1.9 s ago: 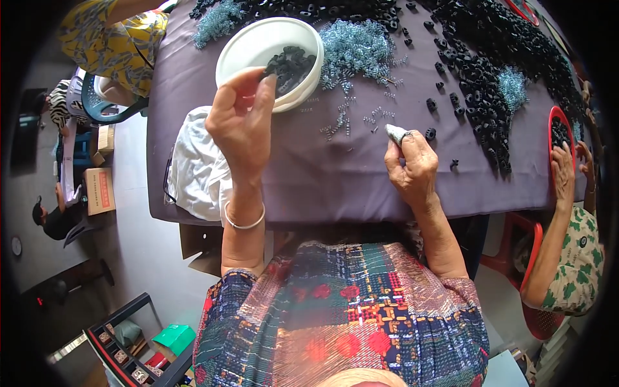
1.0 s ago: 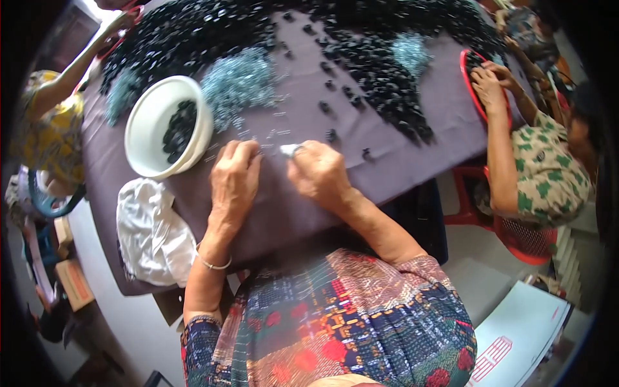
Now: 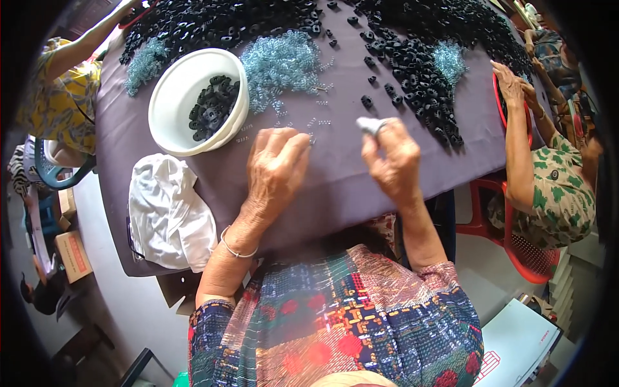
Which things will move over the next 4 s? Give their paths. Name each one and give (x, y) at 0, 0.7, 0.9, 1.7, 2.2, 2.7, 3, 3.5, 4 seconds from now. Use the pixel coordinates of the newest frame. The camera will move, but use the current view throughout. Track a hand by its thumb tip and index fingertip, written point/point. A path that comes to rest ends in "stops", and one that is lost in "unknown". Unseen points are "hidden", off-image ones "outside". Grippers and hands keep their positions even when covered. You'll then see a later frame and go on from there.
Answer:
black plastic cord-lock shell: (367, 102) hidden hidden hidden (318, 127) (352, 126) (347, 125) stops
black plastic cord-lock shell: (361, 127) (343, 120) (368, 135) stops
left hand: (303, 150)/(305, 139) (307, 149)/(311, 137) (305, 146)/(310, 136) (307, 147)/(308, 138) (306, 141)/(304, 128) (302, 151)/(302, 144) (313, 163)/(317, 158) (311, 162)/(314, 156) (309, 164)/(312, 158)
right hand: (369, 138)/(366, 123) (353, 125)/(354, 114) (340, 96)/(341, 90) (314, 100)/(320, 96) (322, 135)/(324, 126) (374, 139)/(372, 125) (406, 169)/(413, 156) (390, 132)/(393, 124) (350, 130)/(346, 116)

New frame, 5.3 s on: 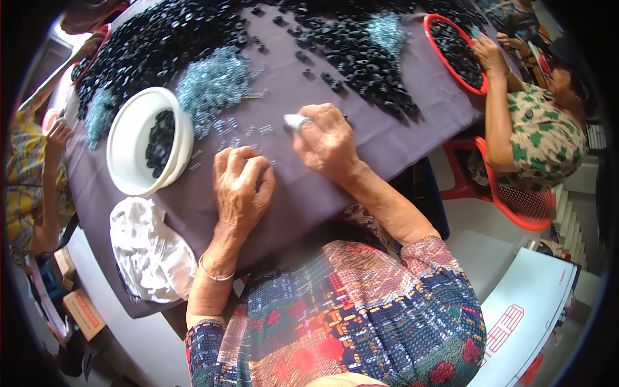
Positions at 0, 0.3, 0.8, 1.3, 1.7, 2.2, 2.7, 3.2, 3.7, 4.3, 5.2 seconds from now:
wooden toothpick: (252, 97) (252, 97) (252, 97) (252, 97) (247, 104) (250, 105) (259, 93) (273, 105) (259, 146) (277, 143) (286, 189)
left hand: (265, 172)/(264, 164) (268, 169)/(267, 164) (270, 169)/(269, 162) (273, 172)/(271, 163) (273, 170)/(271, 163) (272, 168)/(270, 161) (273, 163)/(270, 161) (273, 165)/(270, 156) (268, 152)/(259, 141) (253, 145)/(240, 128) (267, 158)/(259, 158)
right hand: (302, 131)/(297, 122) (326, 113)/(324, 101) (303, 86)/(301, 73) (280, 105)/(278, 97) (264, 109)/(268, 102) (268, 107)/(271, 99) (282, 91)/(283, 88) (304, 104)/(305, 98) (285, 134)/(287, 133) (309, 140)/(309, 134) (312, 188)/(315, 181)

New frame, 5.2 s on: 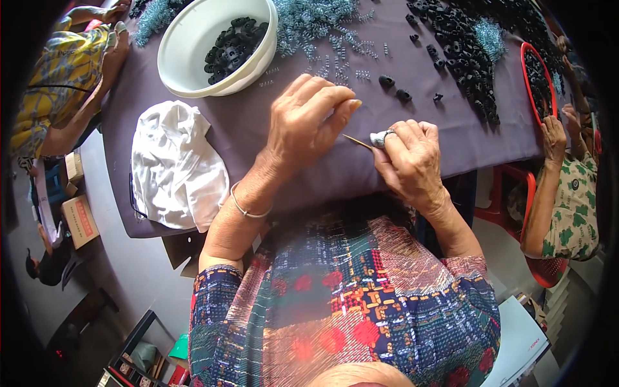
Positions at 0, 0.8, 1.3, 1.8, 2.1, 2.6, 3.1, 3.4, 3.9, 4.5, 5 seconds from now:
wooden toothpick: (359, 142) (327, 117) (304, 101) (260, 105) stops
black plastic cord-lock shell: (386, 82) (386, 82) (386, 82) (386, 82) (386, 82) (386, 82) (386, 82) (386, 82) (386, 82) (388, 79) (376, 96)
left hand: (354, 102)/(347, 98) (359, 135)/(360, 133) (287, 109)/(286, 105) (347, 140)/(342, 131) (365, 151)/(360, 145) (347, 153)/(345, 148) (351, 142)/(349, 139) (364, 146)/(361, 141) (345, 152)/(339, 144) (369, 129)/(361, 111) (359, 117)/(356, 108)
right hand: (380, 151)/(388, 146) (379, 141)/(387, 140) (390, 141)/(378, 119) (361, 166)/(351, 112) (364, 176)/(356, 115) (353, 167)/(344, 126) (367, 145)/(367, 134) (370, 149)/(369, 139) (405, 125)/(409, 102) (387, 88)/(391, 63) (369, 120)/(363, 100)

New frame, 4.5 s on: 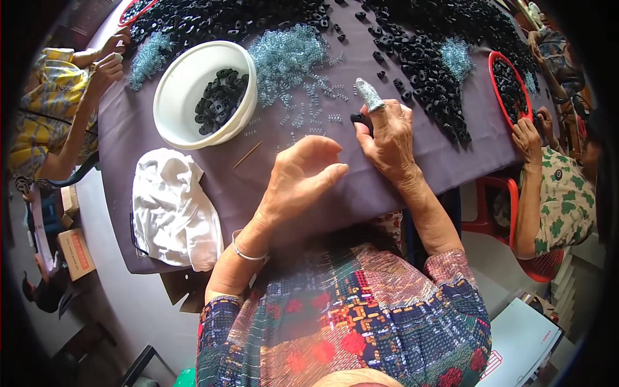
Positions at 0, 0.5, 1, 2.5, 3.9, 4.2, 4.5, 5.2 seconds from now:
black plastic cord-lock shell: (359, 119) (347, 138) (332, 163) (346, 191) (344, 158) (347, 174) (347, 172) (343, 161)
small black plastic plunger: (382, 75) (382, 75) (382, 75) (382, 75) (382, 75) (382, 75) (373, 105) (367, 120)
left hand: (343, 169)/(336, 153) (333, 160)/(331, 151) (331, 168)/(333, 168) (356, 205)/(351, 202) (341, 160)/(344, 159) (344, 176)/(348, 174) (345, 176)/(348, 174) (344, 163)/(346, 161)
right hand: (360, 126)/(361, 103) (343, 161)/(335, 145) (387, 110)/(386, 91) (345, 128)/(349, 123) (373, 155)/(367, 138) (400, 116)/(401, 103) (379, 107)/(377, 94) (364, 124)/(359, 109)

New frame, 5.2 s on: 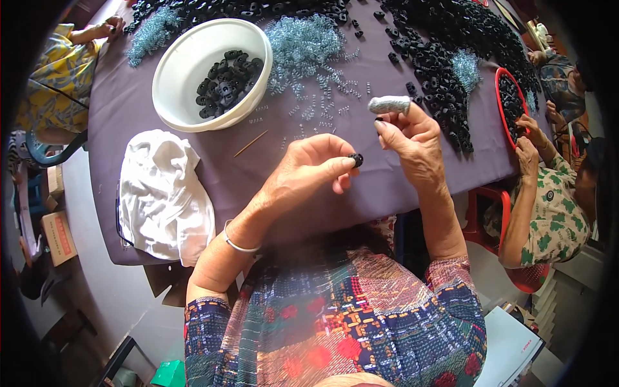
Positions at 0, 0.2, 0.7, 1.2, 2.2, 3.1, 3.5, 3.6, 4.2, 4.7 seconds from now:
black plastic cord-lock shell: (356, 160) (356, 156) (354, 153) (355, 154) (345, 150) (340, 145) (342, 145) (342, 145) (339, 145) (341, 140)
small black plastic plunger: (379, 120) (373, 132) (362, 148) (364, 153) (348, 144) (343, 142) (343, 142) (343, 142) (341, 142) (347, 137)
left hand: (353, 162)/(354, 160) (352, 157)/(354, 157) (351, 155)/(353, 152) (352, 158)/(351, 154) (342, 154)/(339, 147) (338, 150)/(341, 143) (339, 151)/(340, 143) (340, 150)/(340, 142) (338, 153)/(339, 143) (339, 144)/(338, 140)
right hand: (376, 124)/(372, 108) (372, 136)/(367, 122) (368, 150)/(365, 135) (371, 153)/(369, 138) (356, 152)/(356, 143) (353, 147)/(352, 141) (352, 149)/(352, 141) (354, 148)/(352, 140) (351, 149)/(349, 142) (352, 149)/(347, 133)

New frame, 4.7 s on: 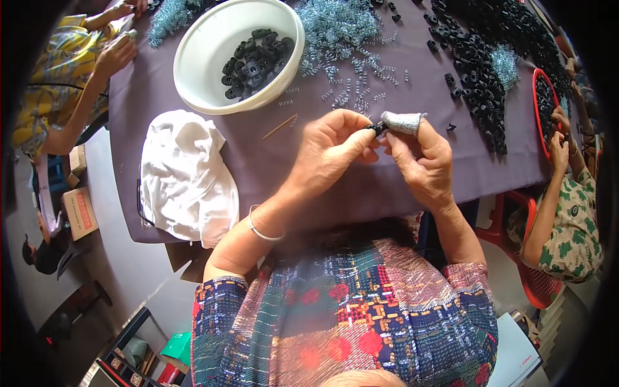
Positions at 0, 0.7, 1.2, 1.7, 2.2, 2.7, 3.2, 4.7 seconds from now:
left hand: (372, 132)/(372, 128) (366, 129)/(372, 130) (369, 131)/(372, 135) (367, 136)/(372, 141) (364, 133)/(371, 139) (368, 138)/(373, 140) (371, 133)/(374, 137) (387, 200)/(387, 186)
right hand: (386, 139)/(382, 122) (373, 140)/(387, 110) (371, 141)/(383, 114) (371, 145)/(383, 137) (368, 141)/(381, 129) (369, 143)/(382, 136) (383, 139)/(384, 123) (436, 136)/(439, 125)

